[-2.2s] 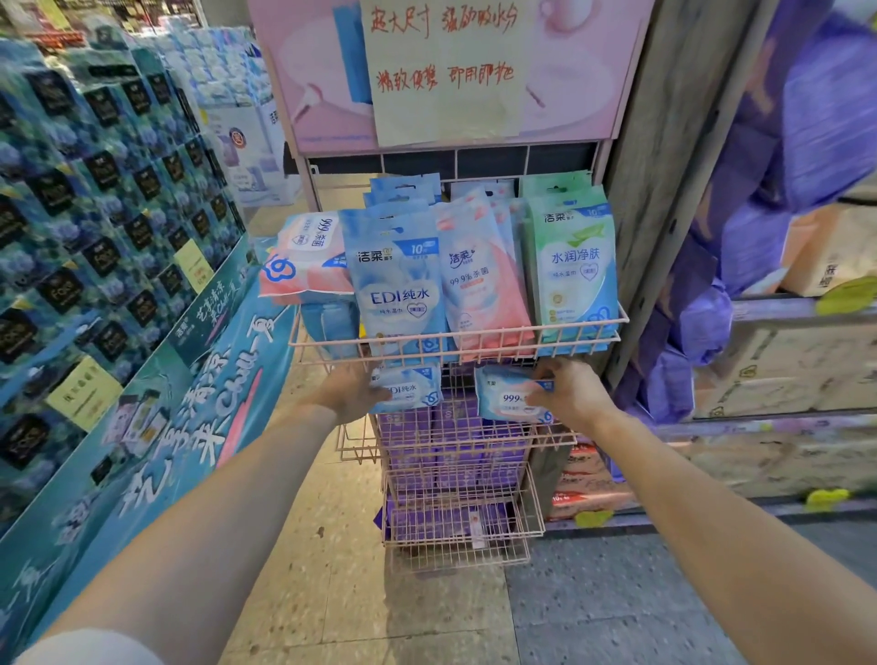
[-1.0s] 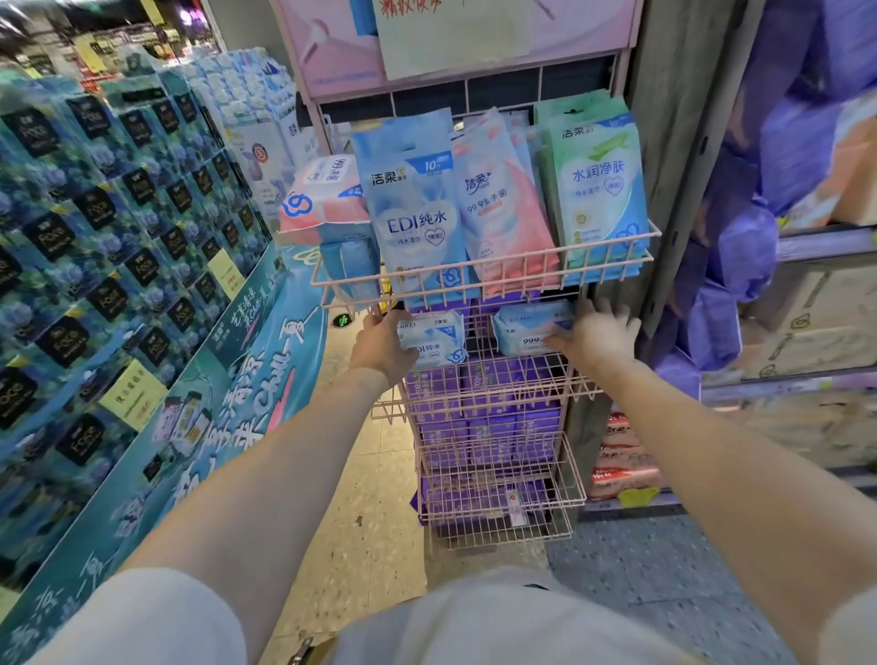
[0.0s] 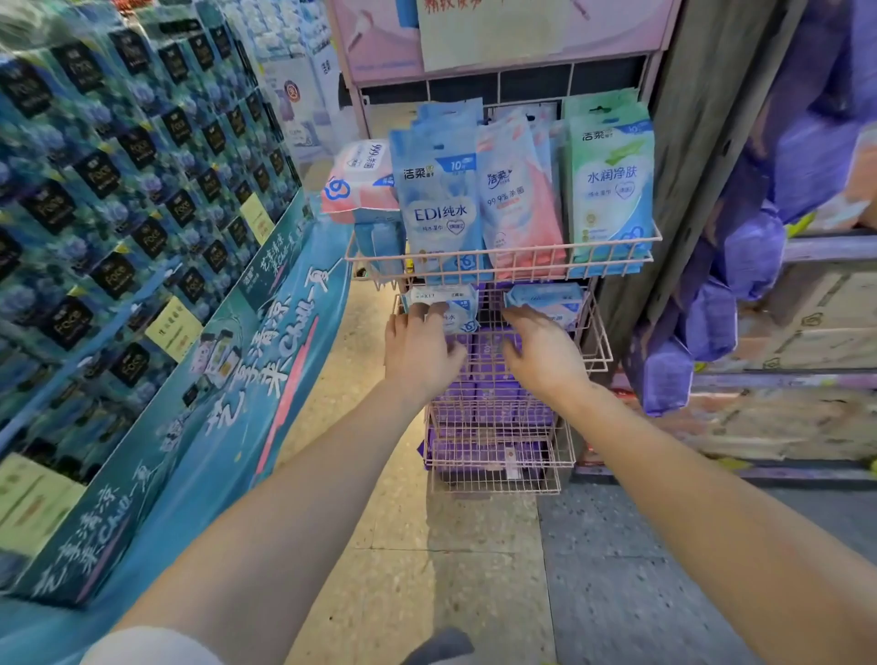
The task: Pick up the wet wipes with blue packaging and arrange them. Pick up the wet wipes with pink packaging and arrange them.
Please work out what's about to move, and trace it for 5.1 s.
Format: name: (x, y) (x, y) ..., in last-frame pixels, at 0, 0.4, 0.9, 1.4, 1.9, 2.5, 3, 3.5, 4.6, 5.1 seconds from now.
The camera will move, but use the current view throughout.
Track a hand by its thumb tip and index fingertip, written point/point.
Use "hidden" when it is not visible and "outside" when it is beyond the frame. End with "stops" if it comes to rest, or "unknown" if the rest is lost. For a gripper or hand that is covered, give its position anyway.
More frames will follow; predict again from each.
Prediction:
pink and blue 99.9% wet wipes pack: (359, 178) (359, 178) (363, 173) (320, 169) (300, 191) (256, 184) (297, 216) (348, 298) (428, 358) (439, 337)
blue EDI wet wipes pack: (380, 244) (380, 244) (380, 244) (370, 218) (376, 206) (385, 192) (424, 206) (495, 284) (555, 353) (544, 345)
left hand: (457, 341)/(440, 308) (384, 312)/(374, 292) (354, 163)/(342, 206) (310, 171)/(291, 167) (275, 194)/(267, 174) (246, 181)/(216, 164) (284, 202)/(269, 188) (325, 288)/(332, 266) (411, 339)/(407, 341) (440, 303)/(420, 314)
right hand: (506, 336)/(508, 311) (436, 274)/(437, 245) (398, 229)/(390, 206) (368, 230)/(390, 219) (350, 232)/(388, 217) (400, 175)/(410, 159) (447, 185)/(447, 182) (532, 259)/(518, 251) (579, 366)/(581, 363) (552, 361)/(561, 368)

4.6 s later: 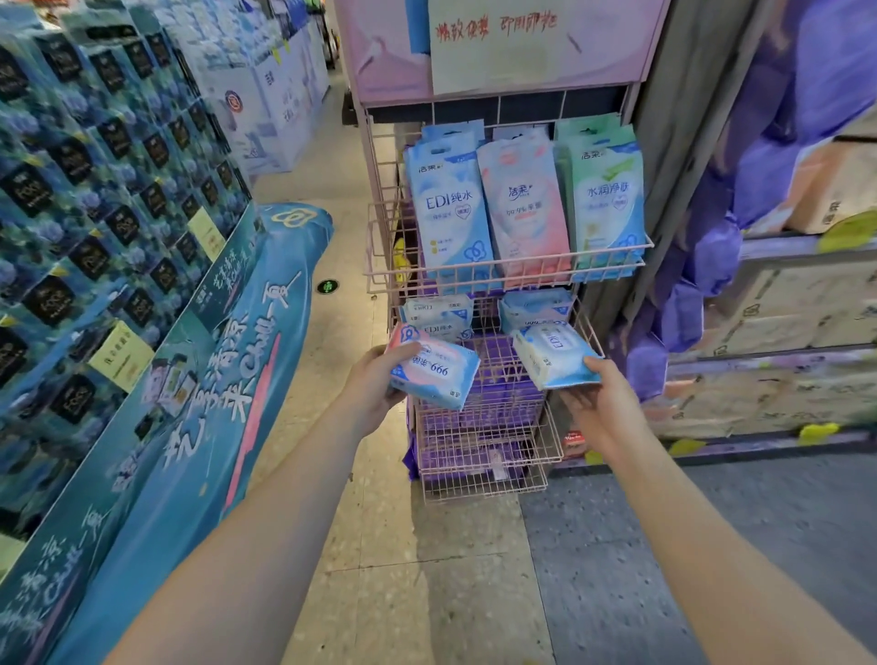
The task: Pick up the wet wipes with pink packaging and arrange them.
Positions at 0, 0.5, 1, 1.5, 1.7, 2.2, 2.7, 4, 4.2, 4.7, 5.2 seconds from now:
pink and blue 99.9% wet wipes pack: (434, 367) (441, 346) (456, 336) (463, 326) (465, 324) (464, 330) (454, 341) (479, 335) (512, 328) (546, 338) (543, 340)
blue EDI wet wipes pack: (555, 354) (542, 347) (524, 347) (531, 344) (525, 340) (525, 343) (540, 333) (462, 342) (449, 343) stops
left hand: (418, 350)/(411, 352) (442, 313)/(419, 324) (461, 326)/(430, 328) (499, 350)/(434, 321) (490, 355)/(431, 314) (455, 362)/(450, 308) (452, 368)/(457, 318) (480, 371)/(473, 318) (506, 360)/(508, 308) (534, 347)/(529, 343) (524, 345)/(520, 344)
right hand: (581, 364)/(579, 362) (552, 362)/(561, 368) (518, 372)/(519, 363) (505, 355)/(517, 361) (516, 367)/(525, 377) (545, 349)/(538, 321) (560, 360)/(559, 341) (503, 333)/(501, 327) (525, 331)/(529, 336) (556, 339)/(569, 342) (559, 347)/(569, 336)

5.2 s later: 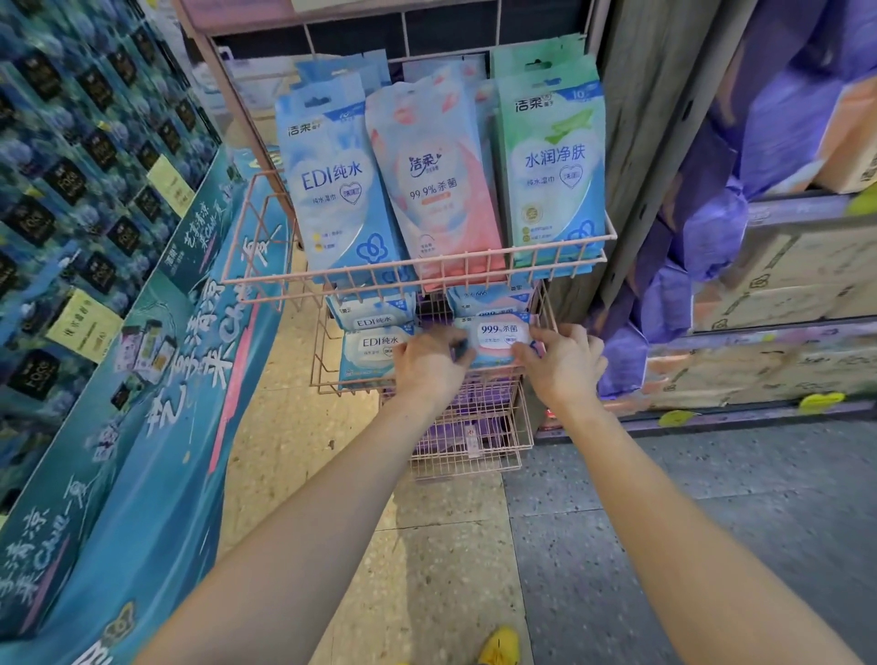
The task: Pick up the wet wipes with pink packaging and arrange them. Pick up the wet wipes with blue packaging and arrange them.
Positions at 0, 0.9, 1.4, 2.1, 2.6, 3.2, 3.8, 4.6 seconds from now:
pink and blue 99.9% wet wipes pack: (496, 337) (474, 346) stops
bunch of blue wet wipe pouches: (337, 181) (337, 181) (333, 176) (352, 188) (356, 188) (356, 183) (319, 158) (284, 185)
left hand: (472, 344)/(469, 342) (399, 350)/(400, 322) (344, 218)/(258, 144) (370, 226)/(367, 199) (376, 240)/(370, 201) (377, 250)/(377, 201) (338, 228)/(300, 144) (310, 254)/(278, 176)
right hand: (516, 345)/(531, 328) (455, 323)/(461, 291) (379, 219)/(371, 191) (390, 209)/(384, 161) (401, 215)/(386, 163) (416, 207)/(384, 140) (347, 207)/(338, 117) (304, 236)/(300, 166)

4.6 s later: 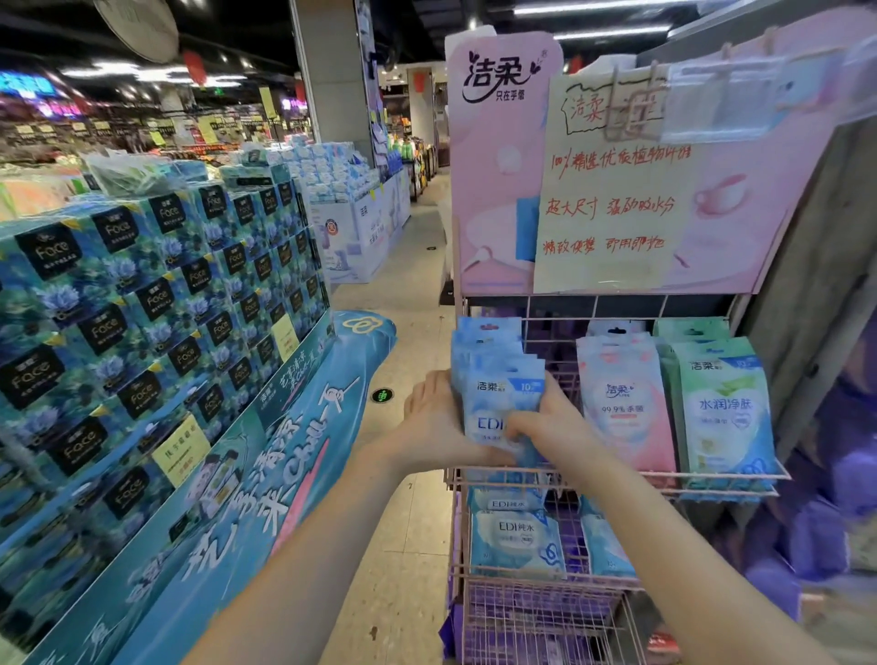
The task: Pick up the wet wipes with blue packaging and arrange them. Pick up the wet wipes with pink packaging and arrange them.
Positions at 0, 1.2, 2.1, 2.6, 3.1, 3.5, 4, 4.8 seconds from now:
left hand: (520, 452)/(475, 379) (526, 433)/(494, 359) (523, 422)/(464, 349) (514, 441)/(495, 367) (522, 441)/(435, 338) (592, 421)/(552, 348) (661, 423)/(587, 389) (653, 433)/(614, 387)
right hand: (510, 435)/(505, 379) (500, 425)/(493, 350) (498, 416)/(498, 358) (496, 418)/(487, 362) (507, 413)/(515, 359) (633, 405)/(633, 361) (662, 426)/(656, 382) (665, 423)/(661, 382)

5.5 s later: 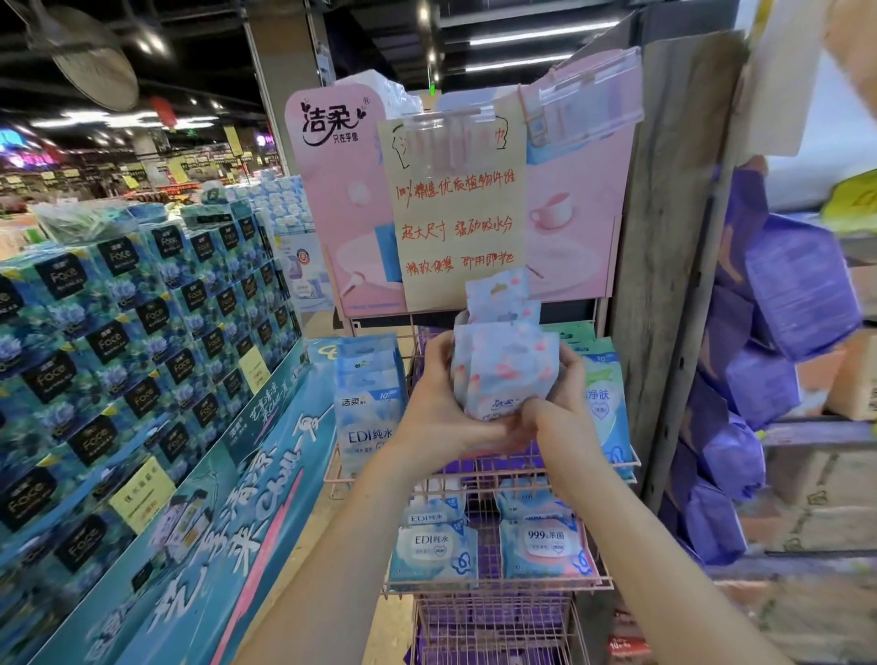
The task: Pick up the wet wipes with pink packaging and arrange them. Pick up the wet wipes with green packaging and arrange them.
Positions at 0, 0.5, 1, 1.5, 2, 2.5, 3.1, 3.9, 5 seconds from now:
bunch of pink wet wipe pouches: (503, 363) (491, 382) (485, 394) (484, 376) (471, 384) (477, 383) (477, 385) (474, 405) (474, 405)
left hand: (509, 423)/(468, 350) (511, 423)/(474, 359) (518, 459)/(479, 390) (499, 439)/(468, 368) (500, 431)/(476, 371) (509, 429)/(471, 380) (490, 419)/(461, 368) (346, 397)/(319, 374) (321, 377)/(316, 347)
right hand: (523, 418)/(535, 345) (509, 424)/(498, 353) (499, 426)/(482, 366) (494, 421)/(488, 353) (477, 415)/(463, 374) (482, 410)/(481, 377) (491, 415)/(491, 370) (407, 436)/(408, 381) (393, 420)/(395, 367)

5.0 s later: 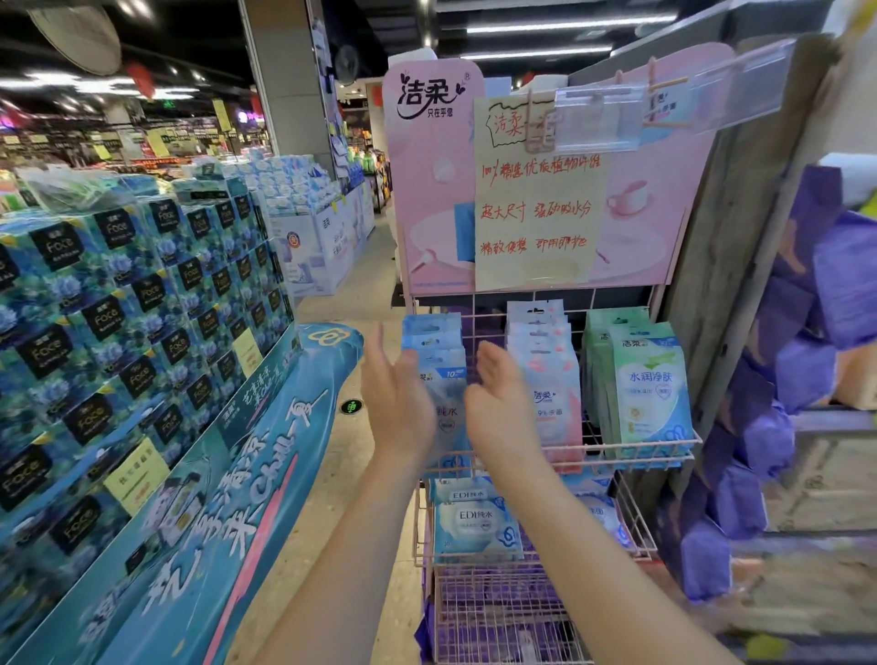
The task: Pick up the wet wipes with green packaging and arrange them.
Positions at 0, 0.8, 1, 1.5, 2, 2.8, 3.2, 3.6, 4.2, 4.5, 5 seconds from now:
bunch of pink wet wipe pouches: (545, 384) (541, 372) (542, 371) (537, 369) (540, 369) (545, 369) (567, 378) stops
bunch of green wet wipe pouches: (644, 387) (644, 387) (644, 387) (644, 387) (644, 387) (644, 387) (644, 387) (644, 387) (657, 377) (664, 372) (653, 375)
left hand: (403, 350)/(388, 322) (555, 414)/(498, 372) (554, 426)/(509, 361) (566, 414)/(485, 351) (562, 418)/(531, 364) (551, 404)/(491, 341) (594, 422)/(552, 373) (551, 414)/(497, 365) (566, 396)/(508, 348) (669, 416)/(610, 355) (687, 403)/(581, 372)
right hand: (472, 395)/(471, 344) (555, 407)/(542, 352) (559, 406)/(539, 348) (558, 404)/(539, 352) (554, 399)/(546, 347) (562, 395)/(565, 351) (633, 400)/(636, 345) (633, 409)/(626, 364) (654, 389)/(689, 349) (663, 393)/(662, 348) (657, 385)/(638, 366)

